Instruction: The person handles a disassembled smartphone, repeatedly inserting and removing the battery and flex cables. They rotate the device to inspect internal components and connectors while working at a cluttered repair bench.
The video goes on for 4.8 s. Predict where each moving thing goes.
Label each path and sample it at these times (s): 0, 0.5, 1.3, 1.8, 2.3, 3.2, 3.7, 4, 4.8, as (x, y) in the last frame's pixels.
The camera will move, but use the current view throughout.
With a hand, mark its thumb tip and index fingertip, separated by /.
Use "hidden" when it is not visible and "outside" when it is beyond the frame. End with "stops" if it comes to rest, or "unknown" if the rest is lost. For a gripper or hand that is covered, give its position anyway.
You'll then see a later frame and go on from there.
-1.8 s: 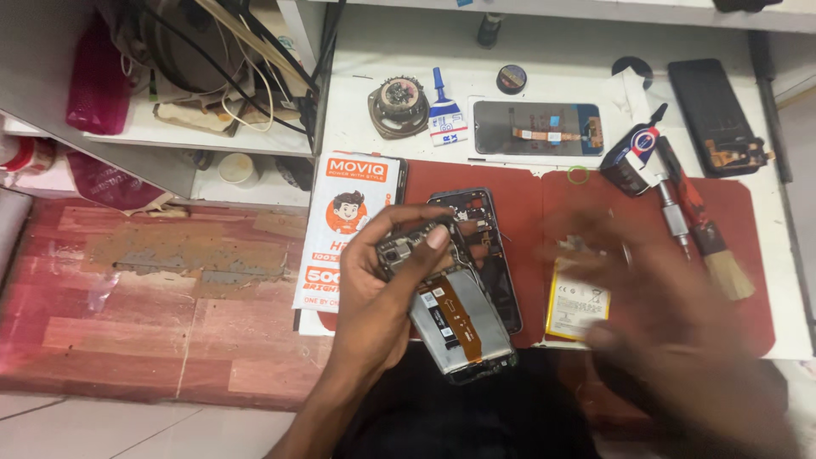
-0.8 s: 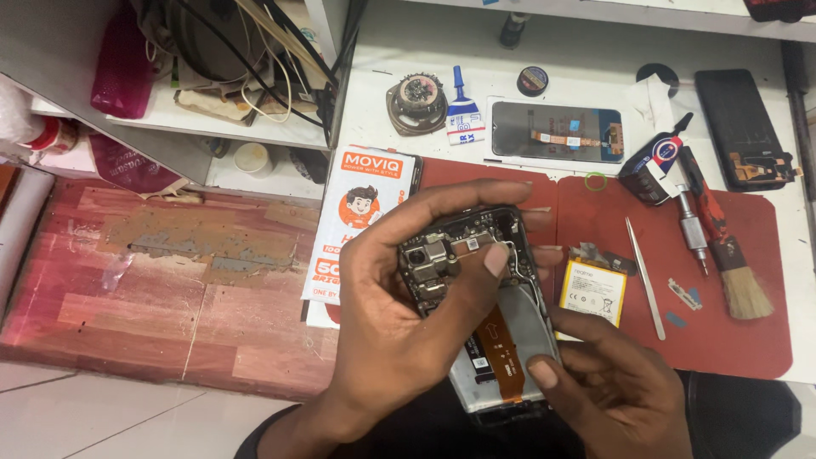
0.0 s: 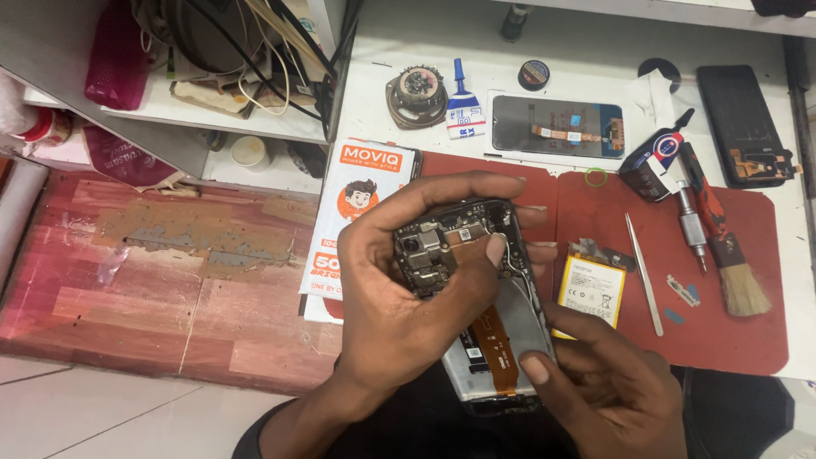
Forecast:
opened smartphone with black screen and exposed circuit board: (476, 307) (478, 297) (482, 293) (490, 290) (486, 295) (498, 286) (501, 290) (496, 286) (512, 277)
left hand: (496, 246)/(506, 187) (491, 225)/(501, 169) (500, 245)/(500, 152) (472, 219)/(509, 182) (493, 295)/(444, 164) (514, 308)/(496, 183) (501, 319)/(496, 210) (497, 319)/(481, 181) (510, 314)/(502, 202)
right hand: (537, 362)/(540, 315) (539, 348)/(539, 301) (526, 296)/(518, 271) (517, 266)/(526, 268) (532, 270)/(537, 255) (522, 289)/(557, 216) (519, 293)/(552, 217) (520, 287)/(551, 202) (522, 292)/(560, 196)

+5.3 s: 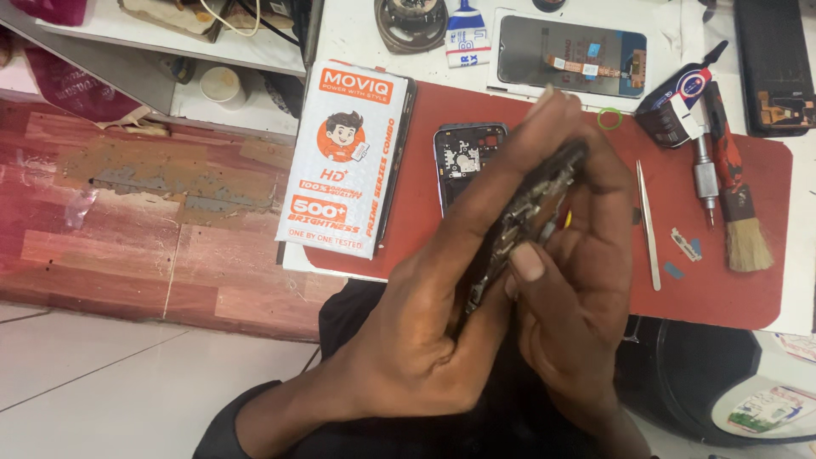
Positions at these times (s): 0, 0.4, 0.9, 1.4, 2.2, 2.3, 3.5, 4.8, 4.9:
opened smartphone with black screen and exposed circuit board: (516, 232) (503, 231) (300, 172) (414, 205) (458, 222) (463, 222) (446, 213) (427, 202) (428, 202)
yellow-edged phone battery: (575, 216) (575, 216) (580, 253) (592, 248) (490, 267) (484, 256) (470, 262) (448, 236) (449, 237)
left hand: (500, 266)/(514, 141) (506, 246)/(492, 73) (281, 148)/(193, 16) (408, 184)/(365, 87) (437, 196)/(418, 110) (406, 186)/(421, 107) (369, 186)/(391, 127) (355, 206)/(375, 138) (358, 204)/(374, 137)
right hand: (525, 252)/(583, 146) (534, 220)/(574, 113) (594, 216)/(607, 195) (573, 244)/(634, 224) (513, 263)/(526, 206) (502, 259)/(519, 199) (436, 314)/(510, 199) (434, 290)/(469, 216) (434, 287)/(472, 207)

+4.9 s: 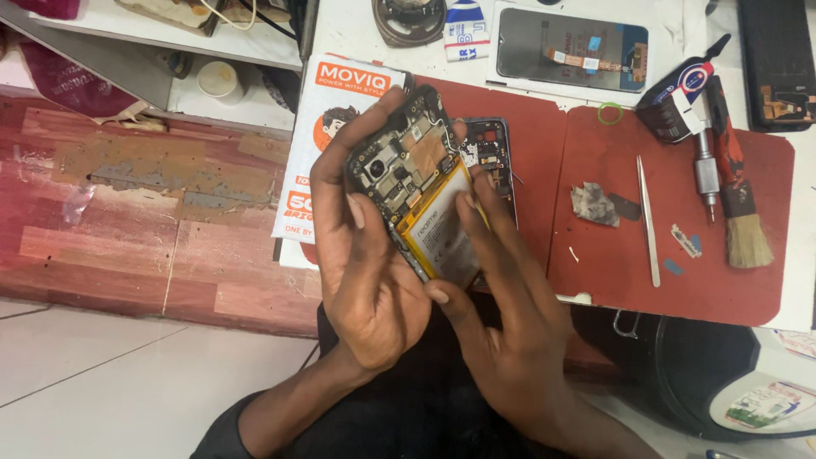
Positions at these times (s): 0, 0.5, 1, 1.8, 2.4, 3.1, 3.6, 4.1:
opened smartphone with black screen and exposed circuit board: (426, 198) (454, 186) (464, 212) (480, 240) (486, 238) (469, 222) (419, 280) (341, 352)
yellow-edged phone battery: (446, 233) (472, 222) (472, 247) (472, 286) (475, 283) (472, 260) (441, 313) (396, 398)
left hand: (354, 200)/(371, 131) (451, 221)/(405, 108) (463, 226)/(428, 117) (469, 253)/(437, 121) (481, 252)/(457, 117) (464, 210)/(441, 107) (352, 284)/(399, 133) (228, 384)/(301, 343)
right hand: (432, 283)/(470, 202) (453, 271)/(497, 192) (485, 251)/(505, 186) (519, 222)/(515, 153) (524, 222)/(524, 162) (508, 206)/(499, 159) (474, 320)/(443, 304) (427, 366)/(395, 367)

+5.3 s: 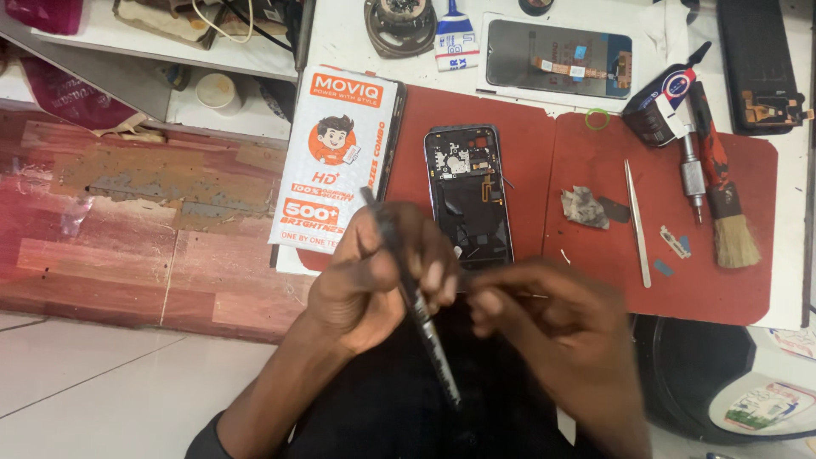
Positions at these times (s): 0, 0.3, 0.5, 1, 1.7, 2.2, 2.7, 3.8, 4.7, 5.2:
opened smartphone with black screen and exposed circuit board: (413, 300) (435, 285) (427, 283) (429, 283) (426, 285) (423, 282) (423, 282) (422, 280) (428, 283) (434, 285)
left hand: (381, 267)/(404, 269) (431, 233)/(442, 247) (438, 236)/(442, 241) (458, 256)/(457, 235) (464, 260)/(456, 244) (459, 261)/(457, 240) (459, 263)/(457, 238) (462, 261)/(455, 251) (467, 258)/(462, 251) (471, 257)/(463, 265)
right hand: (481, 304)/(469, 288) (480, 297)/(468, 292) (472, 300)/(461, 288) (476, 302)/(472, 288) (476, 301)/(473, 286) (470, 300)/(470, 284) (470, 295)/(468, 284) stops

